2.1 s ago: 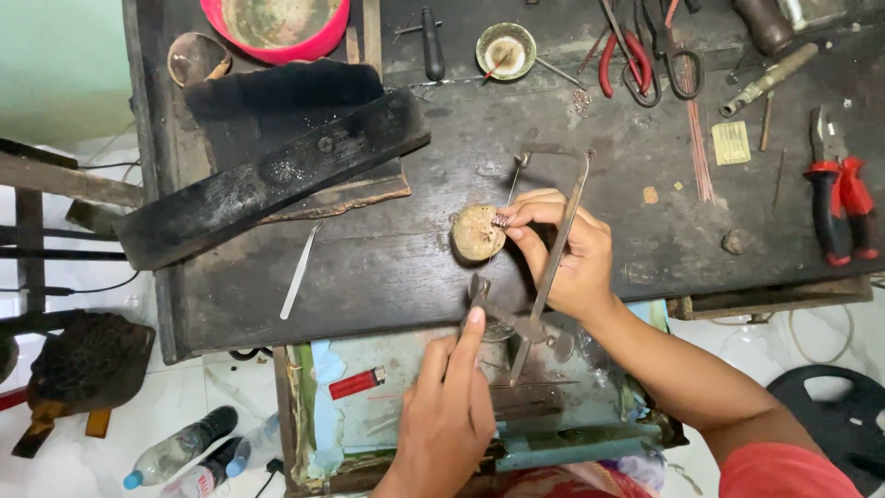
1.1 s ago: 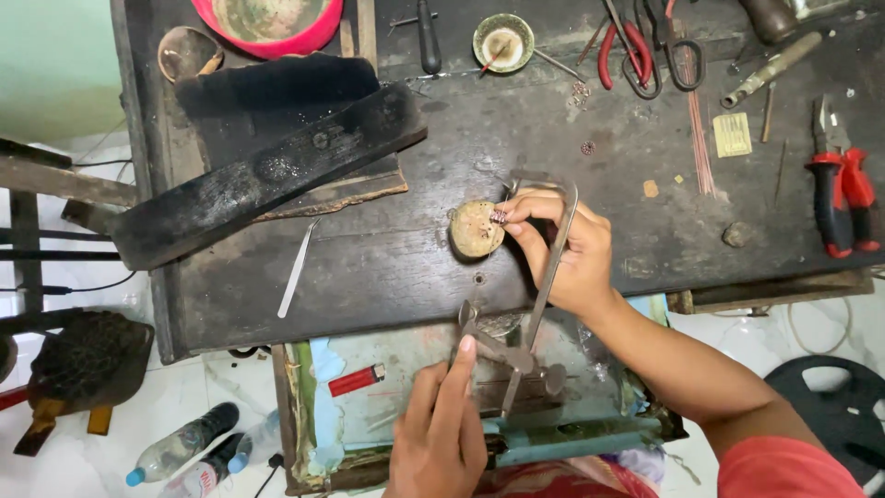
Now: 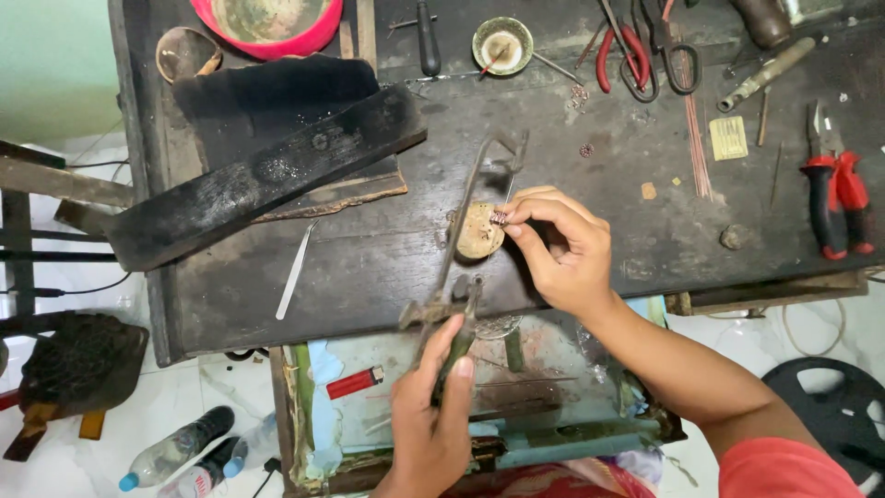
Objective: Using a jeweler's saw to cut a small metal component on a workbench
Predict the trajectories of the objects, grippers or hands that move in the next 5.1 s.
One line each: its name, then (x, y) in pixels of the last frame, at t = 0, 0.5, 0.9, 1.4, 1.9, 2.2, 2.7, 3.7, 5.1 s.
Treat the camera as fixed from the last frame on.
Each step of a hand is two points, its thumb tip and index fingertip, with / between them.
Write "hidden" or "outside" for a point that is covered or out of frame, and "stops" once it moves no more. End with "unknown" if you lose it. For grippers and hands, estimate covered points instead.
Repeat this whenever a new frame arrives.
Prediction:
jeweler's saw: (449, 256) (419, 271) (418, 266) (417, 272) (419, 265) (417, 267) (414, 284) (541, 279) (538, 282)
left hand: (464, 365)/(462, 316) (451, 379)/(447, 326) (453, 373)/(447, 321) (449, 378)/(448, 327) (451, 374)/(447, 322) (444, 379)/(440, 327) (445, 389)/(447, 342) (470, 345)/(466, 314) (472, 346)/(468, 315)

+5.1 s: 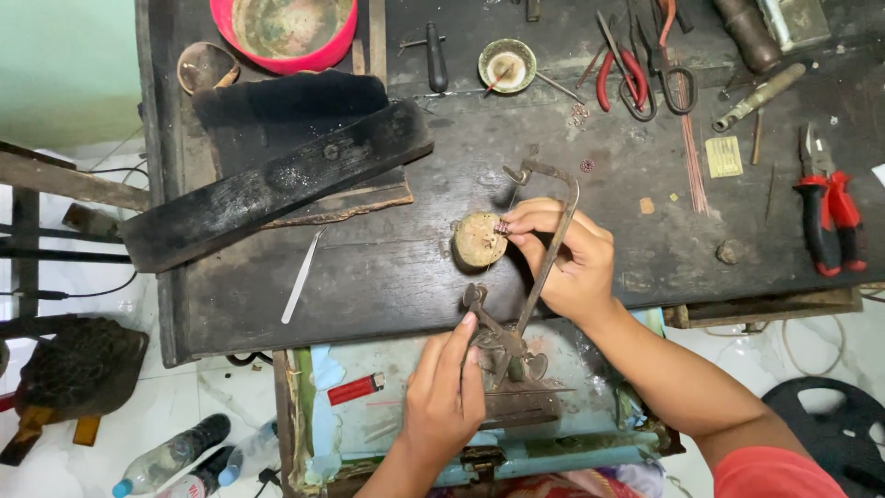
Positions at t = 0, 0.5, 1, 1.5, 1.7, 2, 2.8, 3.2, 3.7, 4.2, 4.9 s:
jeweler's saw: (536, 290) (539, 281) (550, 255) (546, 252) (552, 251) (549, 251) (544, 282) (546, 307) (550, 298) (557, 275) (543, 318)
left hand: (472, 352)/(468, 321) (470, 360)/(468, 324) (481, 342)/(482, 299) (483, 343)/(482, 300) (486, 343)/(484, 297) (483, 344)/(482, 299) (475, 367)/(474, 321) (468, 394)/(475, 343) (469, 381)/(478, 332) (474, 359)/(483, 311) (462, 400)/(469, 354)

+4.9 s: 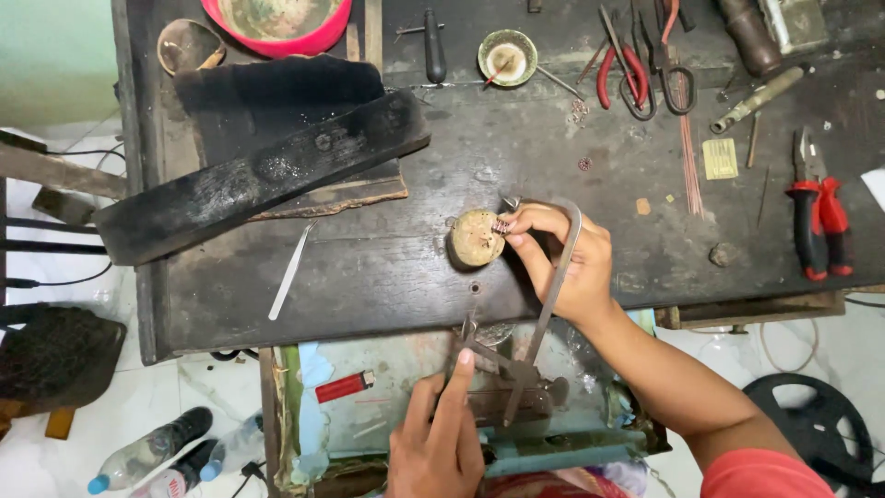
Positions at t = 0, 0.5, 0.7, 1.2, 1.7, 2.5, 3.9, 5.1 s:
jeweler's saw: (543, 318) (544, 313) (552, 285) (536, 312) (500, 311) (424, 274) (431, 255) (422, 265)
left hand: (460, 400)/(468, 353) (458, 401)/(470, 348) (465, 373)/(473, 326) (462, 392)/(465, 345) (461, 389)/(462, 337) (451, 374)/(453, 327) (460, 356)/(462, 311) (451, 370)/(456, 325)

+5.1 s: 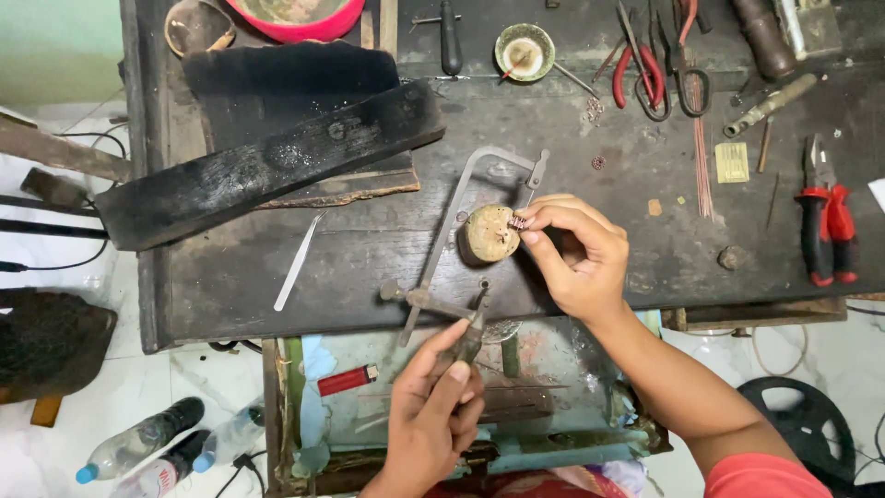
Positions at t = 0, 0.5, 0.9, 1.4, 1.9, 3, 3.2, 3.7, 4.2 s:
jeweler's saw: (433, 259) (433, 259) (431, 270) (433, 270) (441, 295) (438, 278) (439, 276) (442, 275) (464, 291)
small copper wire coil: (517, 221) (518, 222) (519, 222) (519, 221) (522, 220) (593, 254) (592, 251) (585, 240) (543, 217)
left hand: (461, 366)/(465, 321) (460, 368)/(464, 320) (456, 377)/(462, 331) (461, 375)/(466, 332) (458, 391)/(463, 358) (455, 368)/(449, 335) (455, 368)/(447, 331) (457, 365)/(452, 328) (461, 381)/(450, 336)
right hand: (527, 226)/(531, 229) (528, 225)/(531, 228) (527, 226)/(535, 231) (527, 224)/(535, 230) (527, 226)/(534, 228) (590, 266)/(624, 270) (591, 265)/(624, 271) (583, 254)/(614, 254) (559, 218)/(552, 211)

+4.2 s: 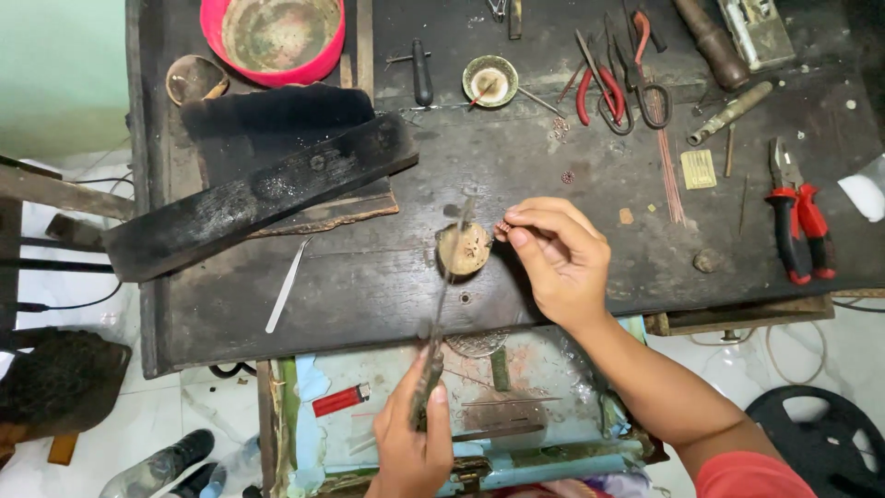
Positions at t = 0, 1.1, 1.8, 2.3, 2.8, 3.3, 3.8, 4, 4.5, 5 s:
jeweler's saw: (440, 304) (528, 280) (527, 277) (527, 277) (529, 266) (529, 268) (533, 260) stops
small copper wire coil: (502, 230) (482, 235) stops
left hand: (439, 392)/(429, 349) (462, 355)/(457, 312) (461, 355)/(461, 313) (461, 356)/(458, 313) (460, 349)/(458, 305) (457, 347)/(458, 304) (460, 345)/(462, 301) (464, 344)/(463, 300) (463, 341)/(463, 293) (463, 349)/(463, 298)
right hand: (516, 230)/(510, 223) (490, 237)/(495, 238) stops

